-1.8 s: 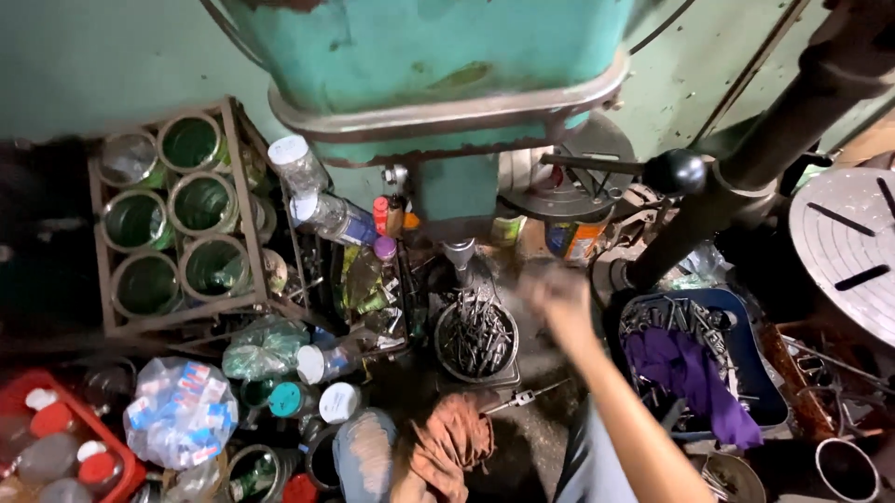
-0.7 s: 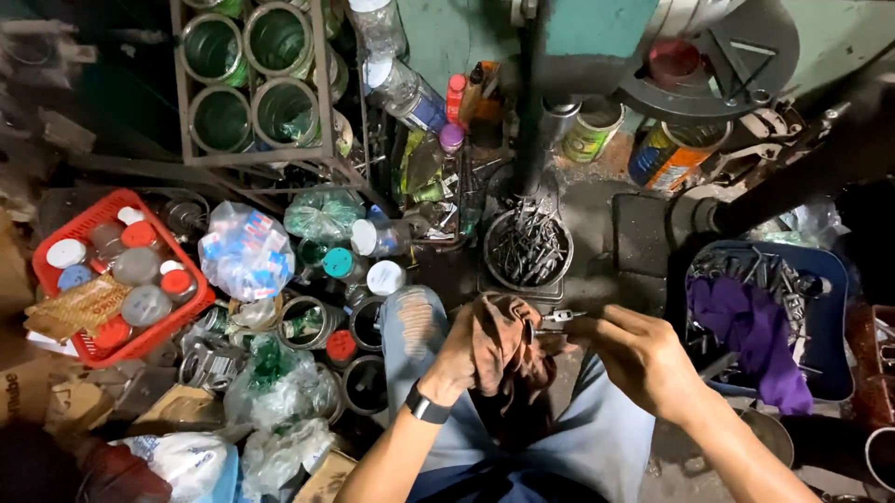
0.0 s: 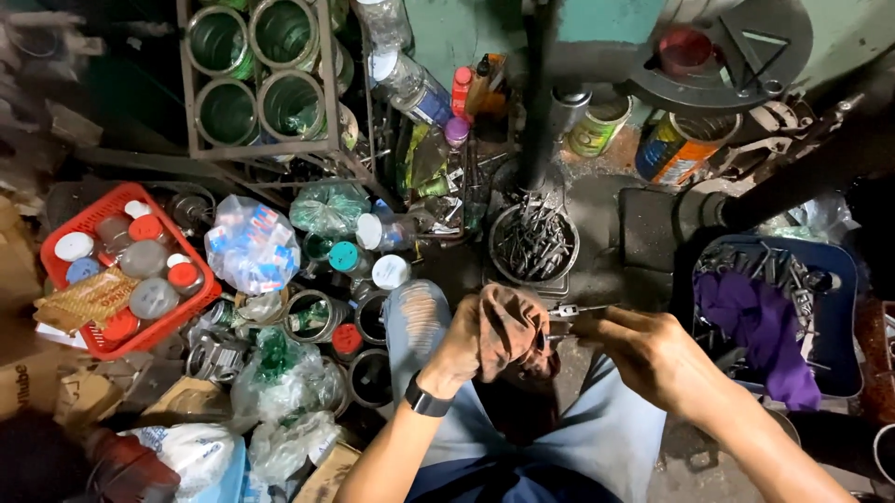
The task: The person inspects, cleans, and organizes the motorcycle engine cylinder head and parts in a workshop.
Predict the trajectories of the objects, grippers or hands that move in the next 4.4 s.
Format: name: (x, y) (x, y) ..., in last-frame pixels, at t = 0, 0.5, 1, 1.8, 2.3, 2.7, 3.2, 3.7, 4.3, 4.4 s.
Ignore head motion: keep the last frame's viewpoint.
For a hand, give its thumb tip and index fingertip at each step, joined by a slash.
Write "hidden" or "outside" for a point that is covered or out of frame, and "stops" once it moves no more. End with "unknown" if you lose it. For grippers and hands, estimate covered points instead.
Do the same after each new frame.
reddish-brown rag: (512, 338) (508, 339) (505, 330) (525, 315) (504, 318) (505, 321) (508, 323) (493, 319) (516, 336) (517, 340)
steel engine valve: (557, 335) (553, 333) (548, 332) (574, 343) (530, 332) (531, 336) (530, 337) (517, 326) (549, 338) (548, 339)
left hand: (510, 307)/(522, 311) (511, 305)/(530, 319) (501, 310)/(518, 312) (494, 301)/(519, 294) (485, 304)/(497, 293) (481, 303)/(484, 295) (481, 304)/(498, 297) (482, 319)/(488, 313) (500, 334)/(504, 328) (505, 336)/(509, 326)
right hand: (602, 349)/(580, 329) (607, 356)/(582, 326) (599, 356)/(569, 324) (624, 378)/(628, 360) (576, 349)/(582, 337) (573, 354)/(586, 344) (573, 353)/(585, 347) (563, 322)/(565, 312) (593, 344)/(578, 325) (593, 350)/(572, 329)

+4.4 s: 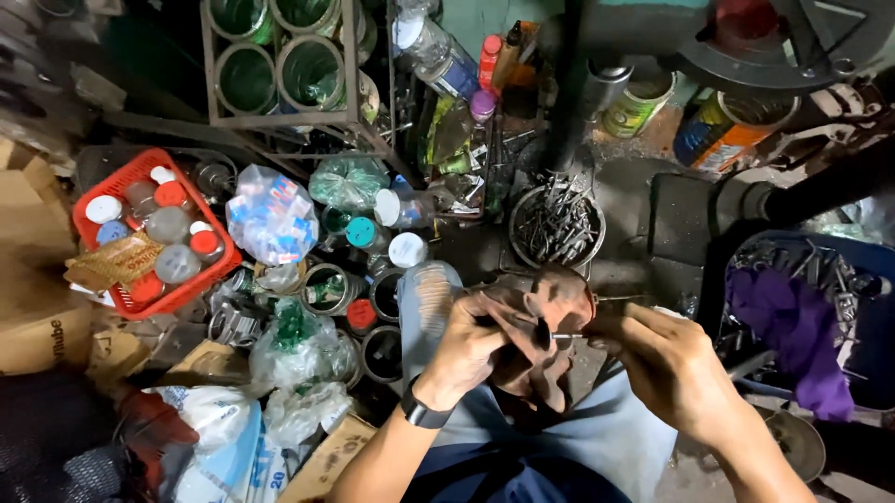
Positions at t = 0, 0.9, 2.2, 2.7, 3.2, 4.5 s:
reddish-brown rag: (534, 333) (529, 301) (529, 293) (529, 293) (531, 296) (515, 319)
steel engine valve: (566, 335) (558, 326) (540, 307) (544, 312) (545, 314) (757, 327)
left hand: (521, 327)/(526, 317) (520, 316)/(523, 301) (504, 298)/(513, 277) (501, 302)/(510, 276) (503, 302)/(503, 282) (499, 287)/(517, 279)
right hand: (614, 350)/(593, 327) (614, 356)/(587, 317) (617, 373)/(598, 335) (618, 360)/(596, 338) (603, 347)/(572, 333) (728, 330)/(741, 293)

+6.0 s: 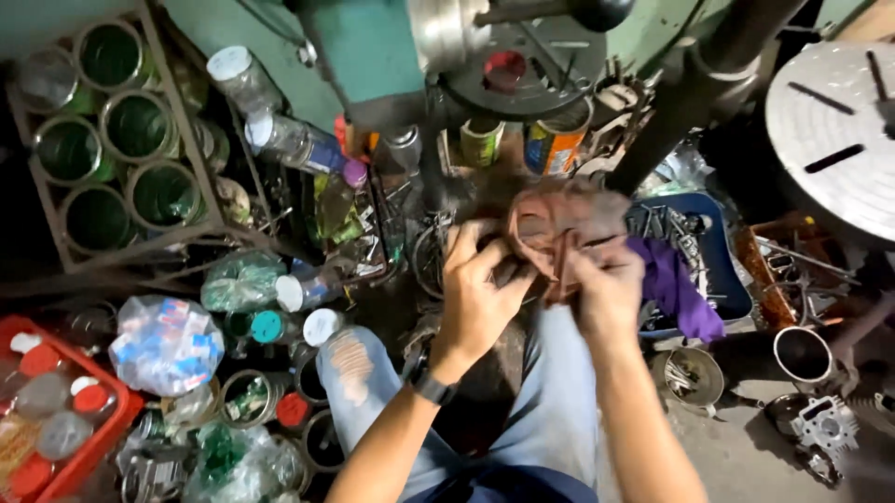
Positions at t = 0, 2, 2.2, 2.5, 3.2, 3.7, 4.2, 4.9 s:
reddish-brown rag: (566, 231) (628, 269) stops
steel engine valve: hidden hidden hidden (353, 222) (315, 204) (310, 212) (293, 221) hidden
steel engine valve: hidden hidden hidden (363, 180) (328, 163) (324, 173) (372, 211) (441, 266)
small brown oil squeeze bottle: hidden (281, 138) (200, 155) (63, 157) (64, 150) (79, 146) (82, 144) (268, 198)
left hand: (526, 268)/(522, 249) (362, 156)/(346, 138) (301, 180)/(293, 159) (216, 175)/(216, 148) (213, 167)/(217, 143) (213, 165)/(214, 141) (222, 164)/(222, 139) (344, 213)/(330, 206)

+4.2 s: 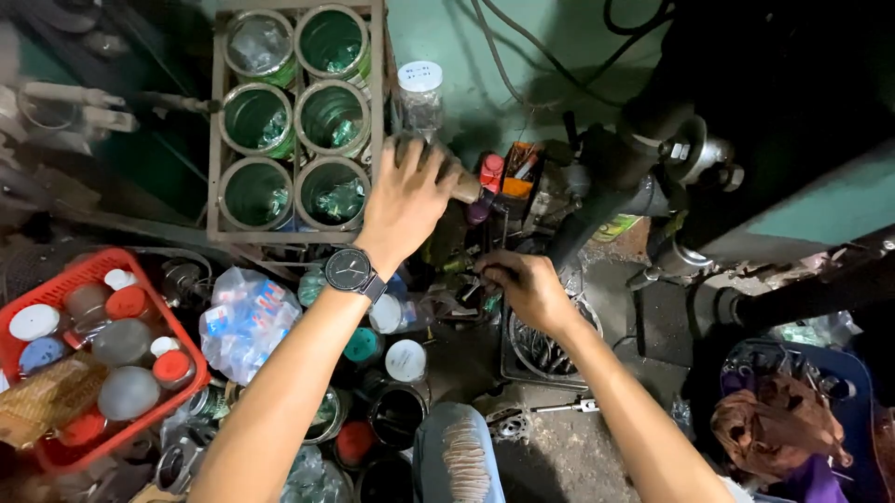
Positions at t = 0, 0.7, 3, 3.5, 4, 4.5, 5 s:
aluminium cylinder head with spark plug: (506, 426) (506, 426) (543, 448) (610, 475) outside outside outside
steel engine valve: (478, 272) hidden hidden outside outside outside outside
steel engine valve: (588, 298) (662, 398) hidden outside outside outside outside
small brown oil squeeze bottle: (456, 179) (504, 263) (634, 303) stops
left hand: (439, 190)/(450, 162) (495, 262)/(481, 249) (535, 437)/(527, 440) (525, 433)/(536, 418) outside/(538, 472) outside/(564, 489) outside/(556, 490)
right hand: (491, 272)/(481, 267) (628, 434)/(608, 412) unknown

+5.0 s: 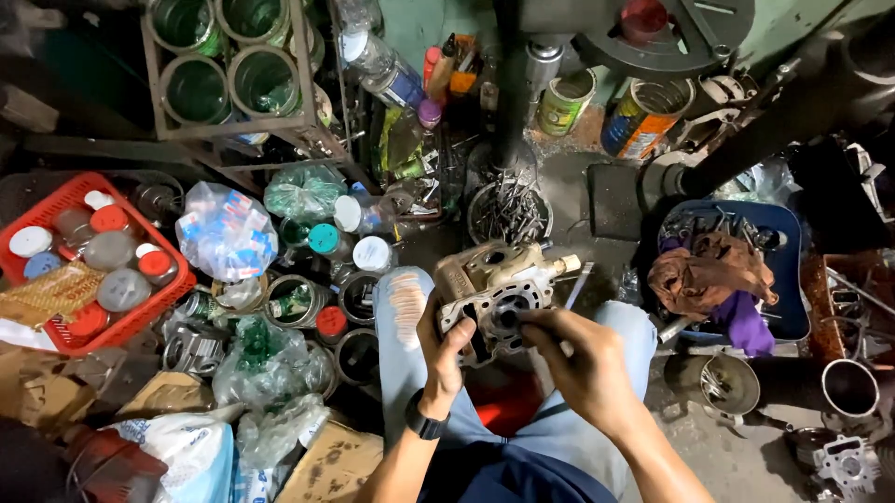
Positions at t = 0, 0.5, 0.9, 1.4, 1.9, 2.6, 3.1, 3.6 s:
aluminium cylinder head with spark plug: (496, 302) (492, 300) (485, 301) (481, 311) (486, 316) (491, 320) (494, 320) (494, 302)
steel engine valve: (509, 320) (501, 322) (498, 314) (490, 317) hidden hidden hidden (509, 312)
steel engine valve: (578, 286) (539, 277) (531, 303) (521, 335) (503, 317) (500, 320) (500, 312) (502, 294)
left hand: (465, 323)/(461, 285) (463, 322)/(461, 289) (455, 310)/(460, 297) (440, 309)/(453, 298) (443, 319)/(458, 312) (461, 325)/(465, 297) (452, 322)/(461, 311) (459, 321)/(460, 300)
right hand: (536, 328)/(532, 313) (516, 344)/(519, 319) (529, 361)/(498, 321) (539, 357)/(524, 334) (535, 346)/(517, 330) (526, 356)/(505, 334) (549, 325)/(562, 286) (538, 342)/(525, 313)

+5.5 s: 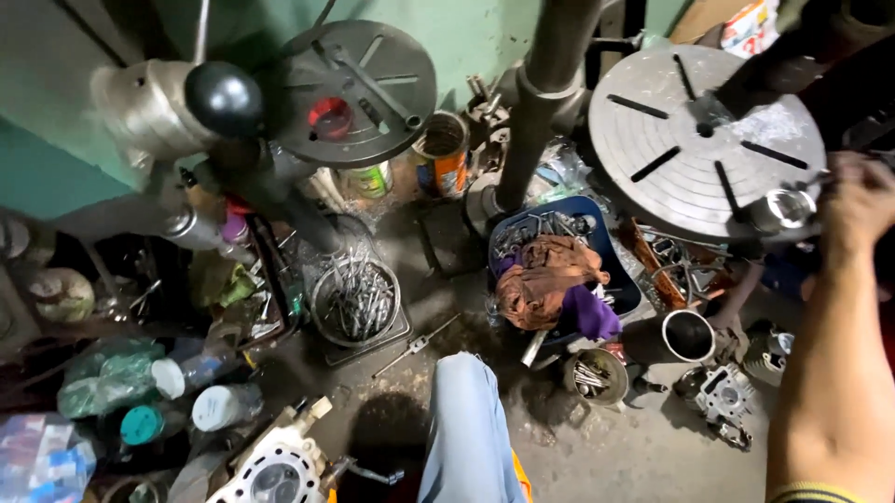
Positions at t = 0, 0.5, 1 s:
aluminium cylinder head with spark plug: hidden (311, 450) outside
steel engine valve: hidden (305, 439) (258, 499)
small dark metal part: (825, 179) (527, 419) outside
right hand: (820, 173)/(819, 159) (539, 417)/(535, 396) outside

